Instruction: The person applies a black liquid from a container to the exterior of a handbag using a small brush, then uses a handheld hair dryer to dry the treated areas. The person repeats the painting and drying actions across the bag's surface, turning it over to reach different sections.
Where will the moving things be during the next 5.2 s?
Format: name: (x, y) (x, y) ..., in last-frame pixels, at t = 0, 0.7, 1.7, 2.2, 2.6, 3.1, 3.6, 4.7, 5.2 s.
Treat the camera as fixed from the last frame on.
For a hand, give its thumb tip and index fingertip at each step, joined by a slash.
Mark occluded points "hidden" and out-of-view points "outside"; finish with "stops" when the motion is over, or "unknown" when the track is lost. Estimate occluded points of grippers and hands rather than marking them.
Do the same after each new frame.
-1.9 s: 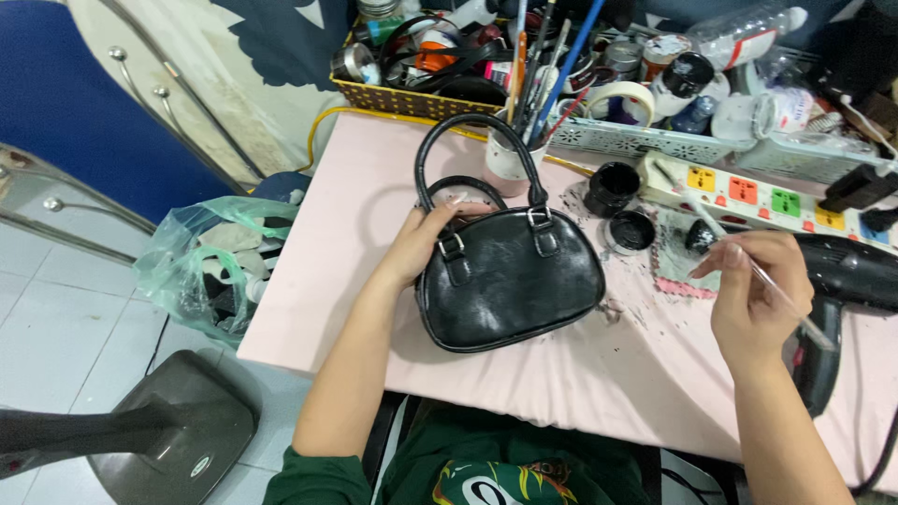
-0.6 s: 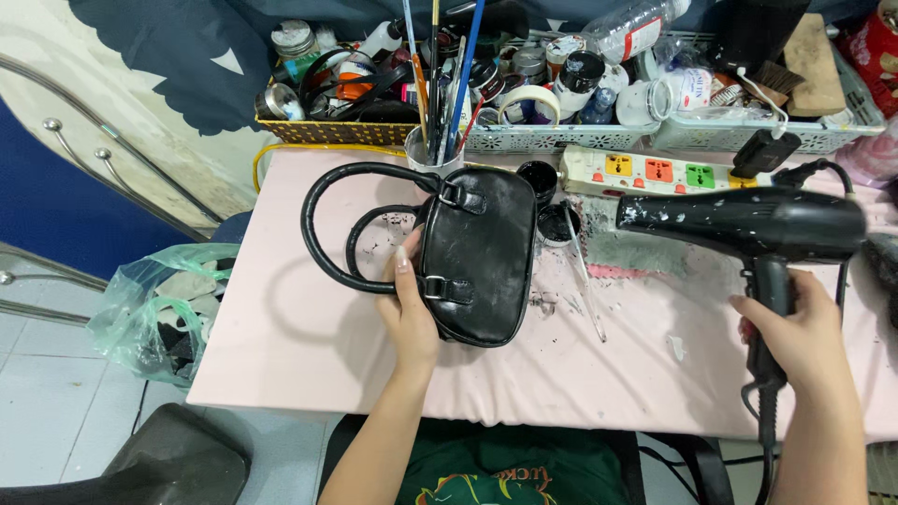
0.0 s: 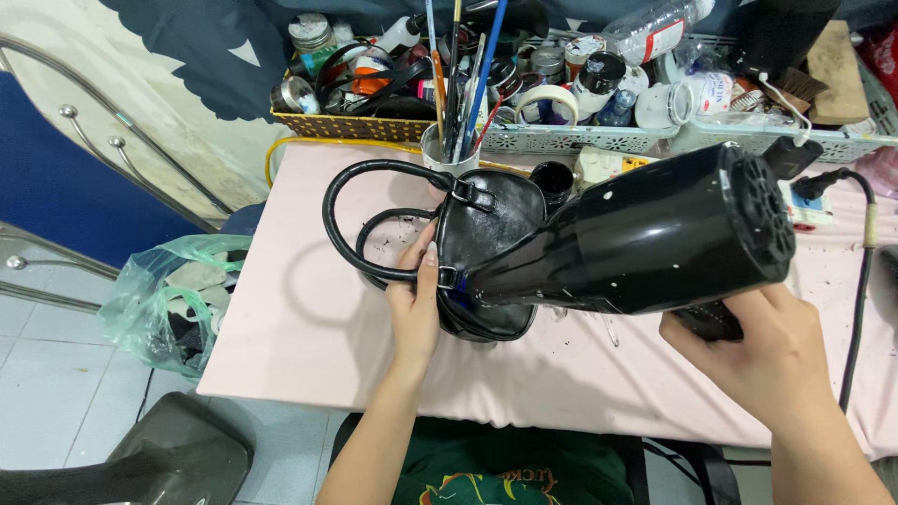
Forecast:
black leather handbag: (488, 250) (497, 253) (498, 255) (498, 254) (498, 254) (500, 257) (495, 262) stops
black hair dryer: (652, 241) (673, 247) (675, 252) (681, 246) (656, 261) (670, 259) (712, 272) (648, 144) (656, 143)
left hand: (429, 253)/(435, 227) (448, 269)/(440, 235) (446, 272)/(440, 238) (448, 270)/(440, 238) (447, 271)/(439, 238) (447, 272)/(441, 240) (455, 280)/(437, 233) (447, 283)/(439, 244) (446, 284)/(441, 249)
right hand: (671, 314)/(690, 279) (677, 310)/(703, 286) (680, 308)/(707, 280) (682, 306)/(708, 280) (665, 315)/(689, 284) (672, 313)/(697, 287) (704, 323)/(737, 301) (669, 223)/(688, 196) (679, 227)/(694, 192)

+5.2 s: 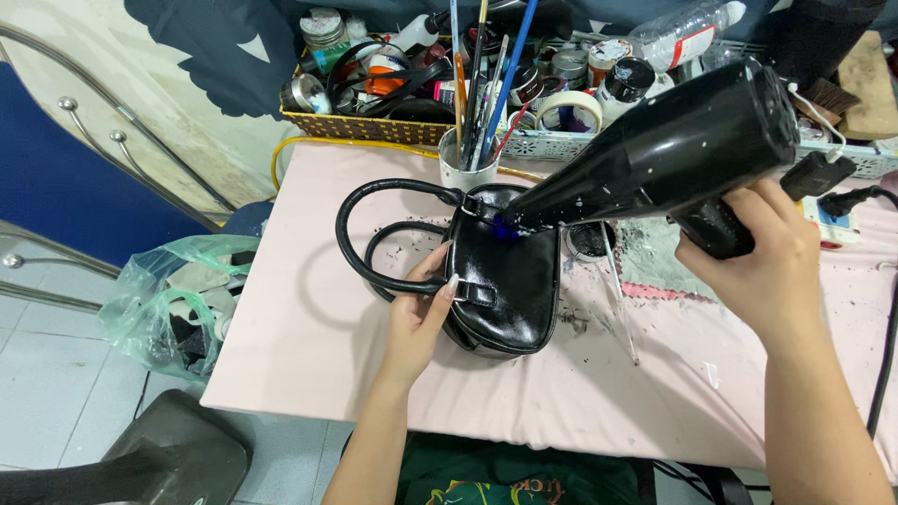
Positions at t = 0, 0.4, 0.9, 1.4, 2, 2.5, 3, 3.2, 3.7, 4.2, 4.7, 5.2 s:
black leather handbag: (504, 272) (499, 271) (492, 265) (485, 266) (492, 270) (493, 270) (497, 266) (500, 265) (506, 260) stops
small clear-handled paintbrush: (619, 292) (619, 292) (619, 292) (619, 292) (637, 270) (670, 250) (646, 246) (649, 251) (645, 338) (607, 362) (611, 368) (630, 363)
black hair dryer: (673, 151) (691, 158) (765, 239) (766, 258) stops
left hand: (451, 286)/(447, 250) (459, 296)/(453, 259) (458, 298)/(452, 267) (454, 283)/(446, 269) (461, 294)/(454, 276) (463, 295)/(455, 279) (472, 275)/(464, 263) (478, 268)/(470, 260) (483, 262)/(470, 256) (487, 262)/(475, 262) stops
right hand: (692, 236)/(709, 201) (689, 236)/(717, 209) (736, 305)/(754, 298) (661, 296)/(691, 276) (632, 298)/(639, 273) (658, 248)/(649, 239) (617, 241)/(618, 241) (624, 242)/(624, 246) (618, 326)/(626, 324) (582, 345)/(592, 341) (583, 348)/(592, 346) (592, 341)/(602, 340)

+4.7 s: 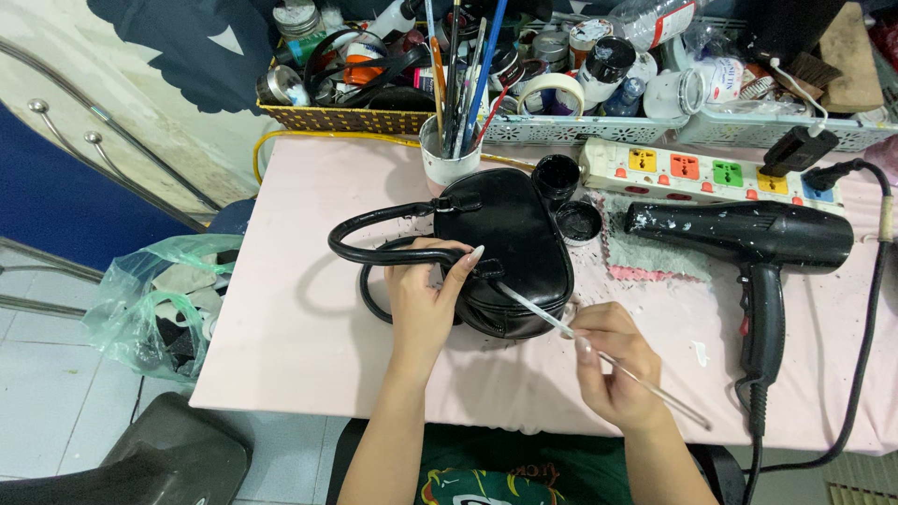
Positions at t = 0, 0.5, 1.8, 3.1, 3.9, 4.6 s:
black leather handbag: (502, 252) (503, 253) (506, 258) (499, 259) (524, 258) (519, 256)
small clear-handled paintbrush: (600, 352) (619, 345) (600, 333) (631, 224) (698, 308) (649, 337)
left hand: (478, 254)/(466, 254) (479, 257)/(467, 254) (465, 290)/(464, 266) (453, 286)/(442, 278) (466, 301)/(461, 265) (467, 302)/(458, 266)
right hand: (577, 334)/(586, 332) (586, 326)/(596, 325) (583, 325)/(585, 326) (612, 216)/(619, 219) (706, 295)/(700, 307) (623, 316)/(626, 325)

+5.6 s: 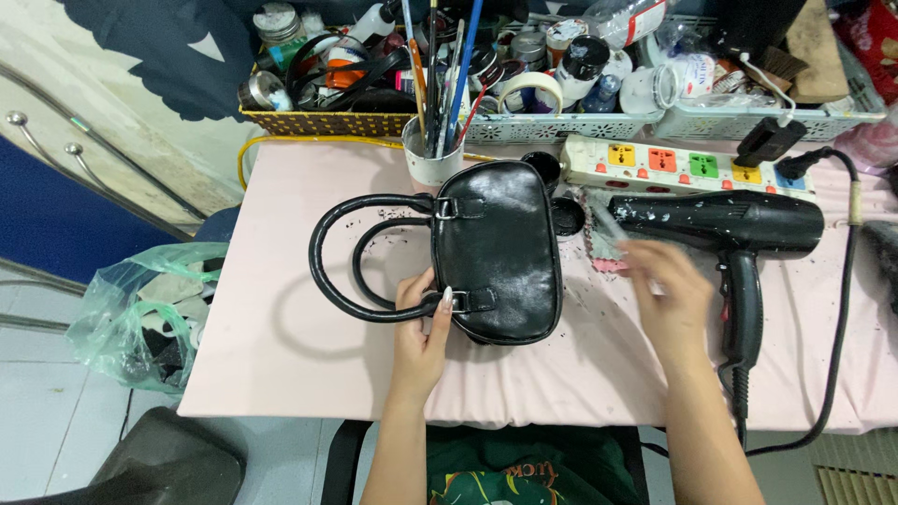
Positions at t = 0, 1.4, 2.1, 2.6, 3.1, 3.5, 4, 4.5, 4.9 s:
small clear-handled paintbrush: (622, 244) (593, 294) stops
black hair dryer: (734, 224) (655, 173) (639, 178) (678, 187) (647, 203) (624, 205) (628, 207) (631, 203) (685, 176)
right hand: (631, 264)/(625, 251) (690, 259)/(710, 202) (679, 259)/(702, 208) (706, 262)/(727, 225) (677, 269)/(699, 243) (666, 269)/(689, 237) (672, 274)/(692, 236) (682, 274)/(699, 230) (728, 257)/(742, 204)

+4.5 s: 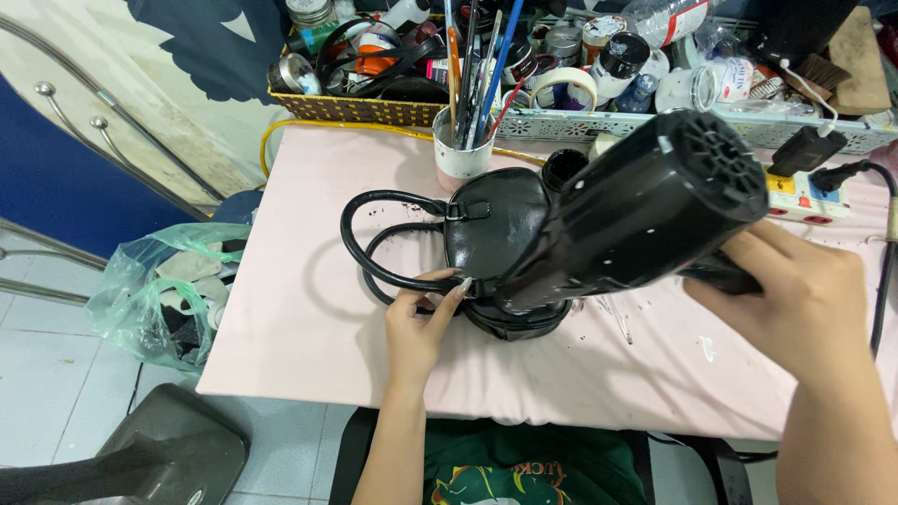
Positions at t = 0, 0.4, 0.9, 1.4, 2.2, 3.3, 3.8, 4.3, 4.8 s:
black leather handbag: (504, 250) (506, 252) (499, 247) (500, 247) (506, 254) (497, 253) (450, 213) (460, 200) (460, 167)
small clear-handled paintbrush: (617, 304) (617, 304) (617, 304) (617, 304) (617, 304) (617, 304) (607, 244) (629, 226) (676, 223)
black hair dryer: (648, 208) (705, 183) (616, 205) (619, 199) (692, 192) (780, 234) stops
left hand: (463, 290)/(453, 273) (461, 291)/(450, 273) (458, 293)/(448, 275) (461, 291)/(451, 275) (462, 292)/(451, 274) (443, 288)/(424, 246) (363, 274)/(356, 220) (408, 251)/(387, 208) (395, 223)/(382, 180)
right hand: (696, 282)/(716, 239) (744, 268)/(762, 214) (662, 272)/(681, 230) (665, 268)/(689, 227) (735, 268)/(754, 225) (734, 275)/(773, 252) (593, 276)/(600, 274) (596, 264)/(584, 251) (635, 222)/(621, 212)

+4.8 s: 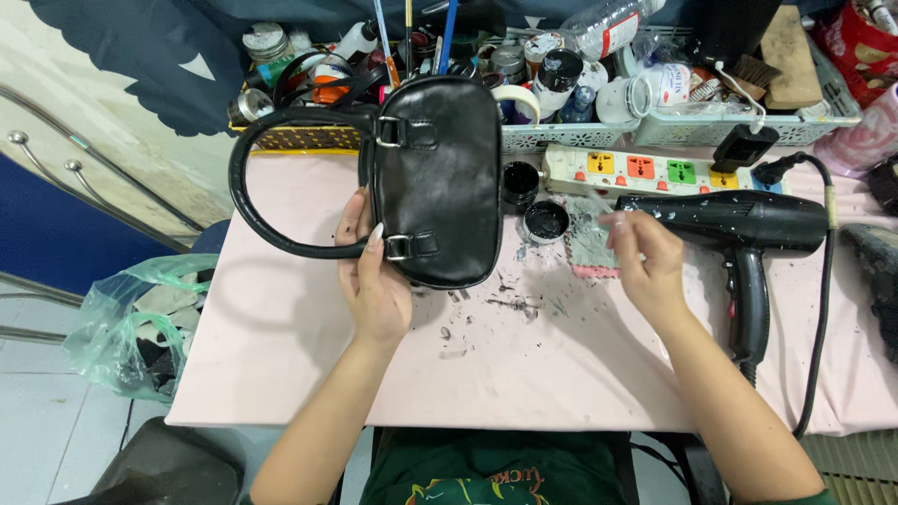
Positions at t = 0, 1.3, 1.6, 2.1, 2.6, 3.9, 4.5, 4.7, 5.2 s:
black leather handbag: (438, 182) (444, 210) (445, 209) (444, 206) (450, 207) (450, 206) (447, 204) (450, 204) (436, 203)
small clear-handled paintbrush: (624, 224) (531, 321) (543, 319) (526, 257) (527, 263) (545, 294) (523, 258) (515, 303) (648, 208)
left hand: (378, 241)/(362, 200) (380, 265)/(378, 228) (383, 264)/(379, 228) (384, 261)/(380, 226) (389, 262)/(387, 227) (387, 261)/(384, 224) (386, 260)/(384, 222) (388, 258)/(384, 222) (370, 252)/(367, 218)
right hand: (616, 224)/(601, 215) (523, 322)/(548, 333) (534, 318)/(556, 324) (524, 277)/(540, 274) (522, 287)/(549, 286) (536, 315)/(564, 310) (508, 275)/(538, 270) (504, 316)/(530, 310) (653, 204)/(650, 211)

